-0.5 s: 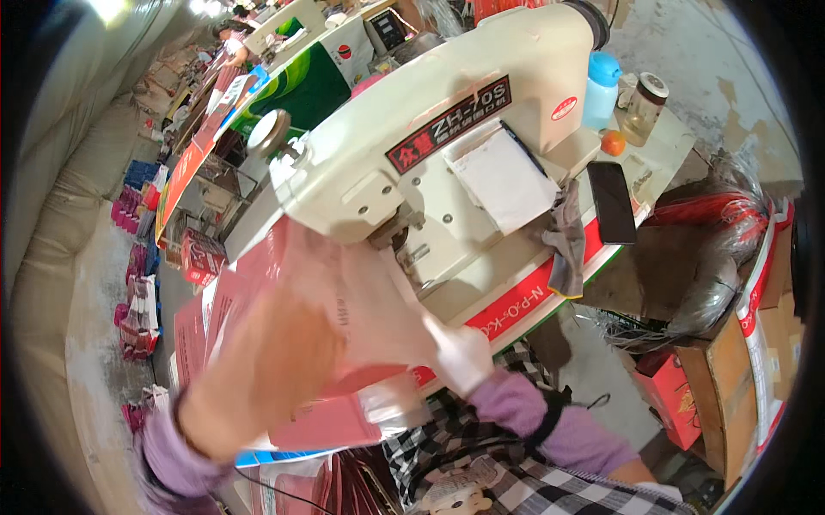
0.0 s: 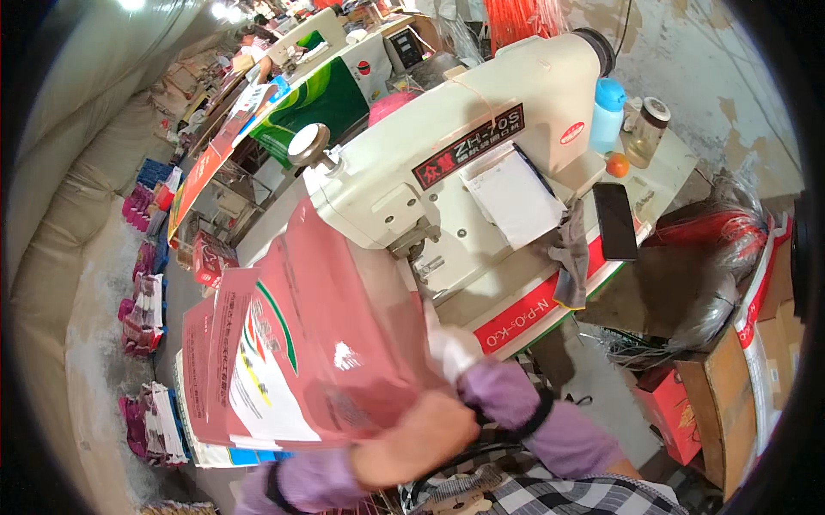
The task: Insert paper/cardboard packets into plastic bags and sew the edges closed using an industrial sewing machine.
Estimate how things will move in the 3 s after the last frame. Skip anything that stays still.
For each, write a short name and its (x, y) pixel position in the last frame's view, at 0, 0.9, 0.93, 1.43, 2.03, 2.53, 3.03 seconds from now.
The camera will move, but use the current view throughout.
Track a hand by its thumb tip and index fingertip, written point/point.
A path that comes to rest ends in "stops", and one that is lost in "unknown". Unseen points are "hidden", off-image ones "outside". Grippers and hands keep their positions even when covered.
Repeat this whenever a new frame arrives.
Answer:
pink and white printed plastic bag: (322, 345) (312, 333) (362, 316) (290, 341) (294, 386) (321, 325) (287, 335)
left hand: (455, 434)/(443, 433) (227, 247)/(228, 244) (228, 237)/(227, 240) (218, 372)/(211, 345) (419, 305)/(414, 279) (295, 441)/(281, 412) (258, 425)/(270, 421)
right hand: (427, 339)/(426, 301) (411, 325)/(405, 324) (414, 332)/(414, 332) (411, 444)/(406, 419) (439, 447)/(460, 444) (447, 392)/(449, 380) (337, 425)/(344, 411)

